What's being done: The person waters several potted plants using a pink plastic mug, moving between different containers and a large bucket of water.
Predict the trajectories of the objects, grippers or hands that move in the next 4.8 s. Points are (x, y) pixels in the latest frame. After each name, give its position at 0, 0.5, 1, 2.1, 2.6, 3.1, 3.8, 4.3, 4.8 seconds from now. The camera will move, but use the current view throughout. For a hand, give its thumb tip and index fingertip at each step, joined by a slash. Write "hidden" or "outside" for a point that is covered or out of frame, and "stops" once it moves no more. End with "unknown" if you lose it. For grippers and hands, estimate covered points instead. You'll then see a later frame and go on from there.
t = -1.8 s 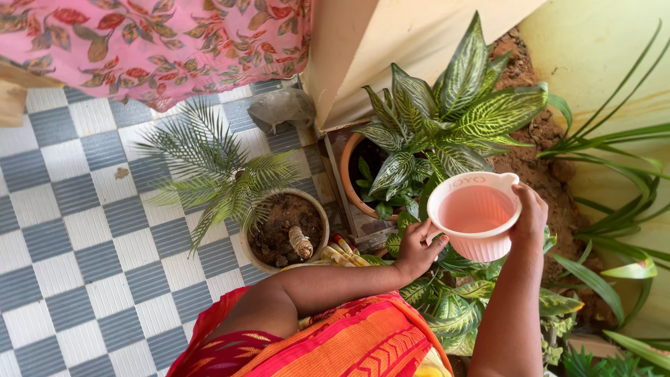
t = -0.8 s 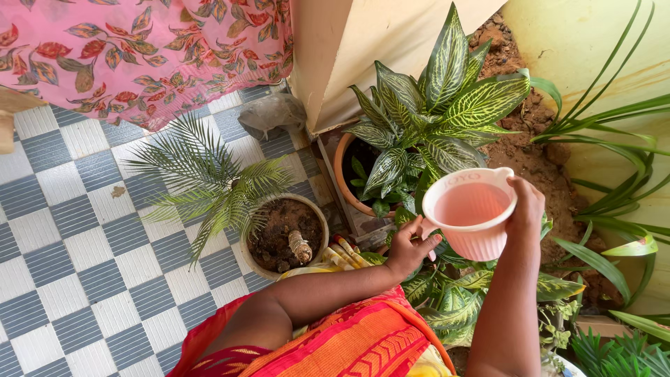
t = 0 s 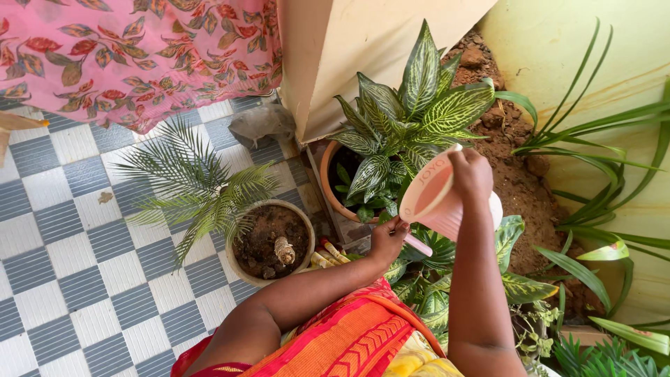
pink plastic mug: (442, 198) (462, 222) (446, 209) (439, 204) (447, 209) (445, 211) (456, 215) (443, 208) (442, 197)
left hand: (408, 225)/(408, 215) (421, 234)/(419, 221) (414, 233)/(418, 238) (406, 228)/(411, 227) (409, 230)/(404, 216) (413, 240)/(416, 241) (418, 235)/(412, 216) (405, 232)/(412, 223) (405, 226)/(399, 208)
right hand: (454, 154)/(456, 156) (503, 188)/(496, 189) (452, 156)/(459, 163) (450, 150)/(451, 163) (481, 172)/(475, 171) (458, 165)/(458, 172) (496, 183)/(492, 179) (459, 157)/(459, 168) (475, 165)/(473, 157)

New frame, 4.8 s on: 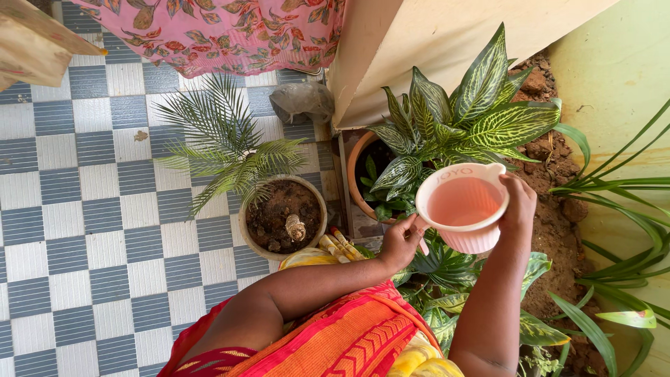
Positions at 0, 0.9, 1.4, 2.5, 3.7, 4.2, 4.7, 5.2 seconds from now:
pink plastic mug: (464, 207) (456, 212) (459, 204) (460, 212) (460, 217) (456, 215) (471, 252) (472, 325)
left hand: (421, 231)/(417, 212) (411, 231)/(417, 223) (415, 225)/(412, 208) (415, 230)/(412, 212) (414, 232)/(419, 215) (412, 232)/(418, 217) (417, 256)/(424, 237) (416, 312)/(429, 298)
right hand: (505, 180)/(503, 172) (478, 161)/(481, 169) (503, 177)/(500, 169) (502, 187)/(499, 179) (499, 184)/(496, 180) (491, 179)/(492, 177) (524, 249)/(520, 238) (524, 343)/(523, 324)

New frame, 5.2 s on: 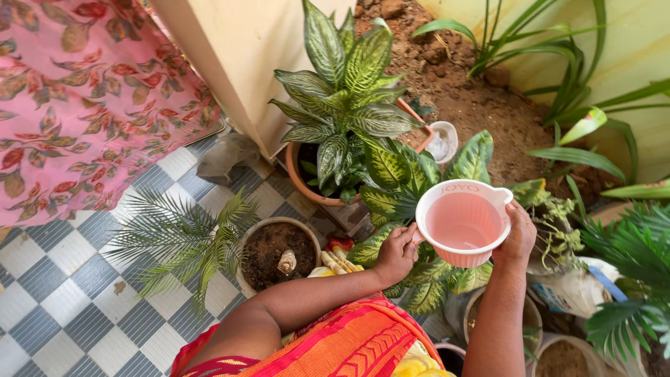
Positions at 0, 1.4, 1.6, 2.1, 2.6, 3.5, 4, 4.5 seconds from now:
pink plastic mug: (464, 223) outside outside outside outside outside outside outside
left hand: (413, 242)/(417, 225) outside outside outside outside outside outside (373, 351)/(374, 351)
right hand: (512, 210)/(506, 196) outside outside outside outside outside outside outside

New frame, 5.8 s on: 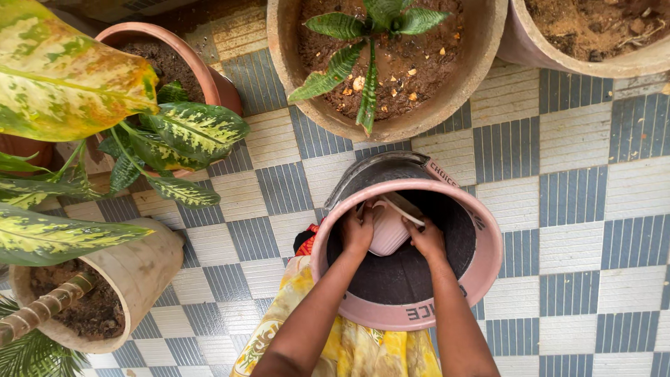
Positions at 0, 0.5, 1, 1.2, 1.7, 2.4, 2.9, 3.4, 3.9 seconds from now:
pink plastic mug: (390, 225) (387, 221) (388, 194) (388, 192) (393, 220) outside hidden hidden hidden
left hand: (371, 205)/(361, 199) (358, 206)/(356, 201) (353, 191)/(351, 186) (355, 188)/(351, 174) (360, 228)/(355, 221) outside unknown
right hand: (403, 220)/(414, 223) (404, 209)/(408, 215) (394, 222)/(402, 212) (395, 224)/(403, 213) (403, 265)/(424, 242) outside unknown

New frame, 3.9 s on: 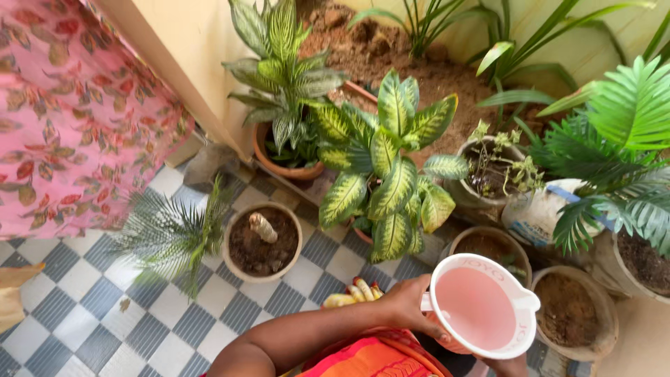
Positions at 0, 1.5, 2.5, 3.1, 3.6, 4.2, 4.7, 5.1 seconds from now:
pink plastic mug: (477, 307) (369, 165) (381, 101) (377, 93) (374, 90) (368, 87) (370, 72) (383, 85)
left hand: (442, 339)/(440, 283) (359, 199)/(346, 187) (366, 123)/(358, 133) (365, 118)/(362, 127) (363, 114)/(360, 120) (359, 115)/(361, 117) (359, 104)/(351, 108) (369, 110)/(368, 120)
right hand: (469, 325)/(491, 288) (387, 181)/(378, 149) (386, 98)/(387, 73) (369, 84)/(370, 60) (365, 82)/(366, 54) (355, 79)/(355, 48) (385, 81)/(384, 57) (388, 82)/(391, 61)

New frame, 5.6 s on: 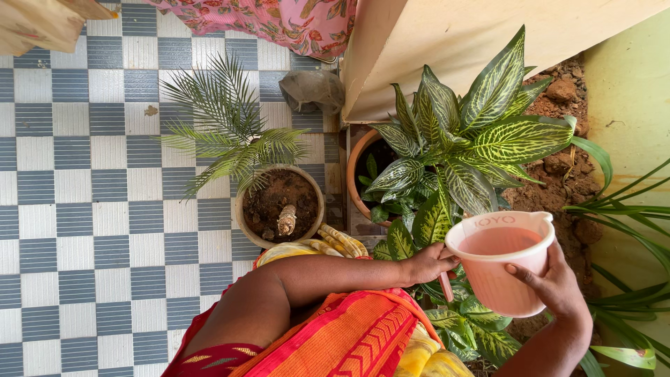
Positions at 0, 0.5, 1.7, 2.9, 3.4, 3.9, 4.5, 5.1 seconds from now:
pink plastic mug: (502, 262) (509, 264) (517, 265) (516, 269) (508, 275) (523, 264) (507, 268) (518, 257)
left hand: (461, 258)/(463, 258) (468, 267)/(463, 257) (467, 270)/(461, 263) (467, 272)/(462, 266) (463, 262)/(467, 262) (473, 275)/(465, 265) (459, 267)/(464, 259) (468, 269)/(462, 260)
right hand: (508, 268)/(539, 232) (520, 290)/(546, 252) (526, 297)/(557, 254) (526, 300)/(557, 257) (516, 274)/(545, 239) (536, 303)/(564, 257) (520, 263)/(547, 231) (539, 288)/(564, 243)

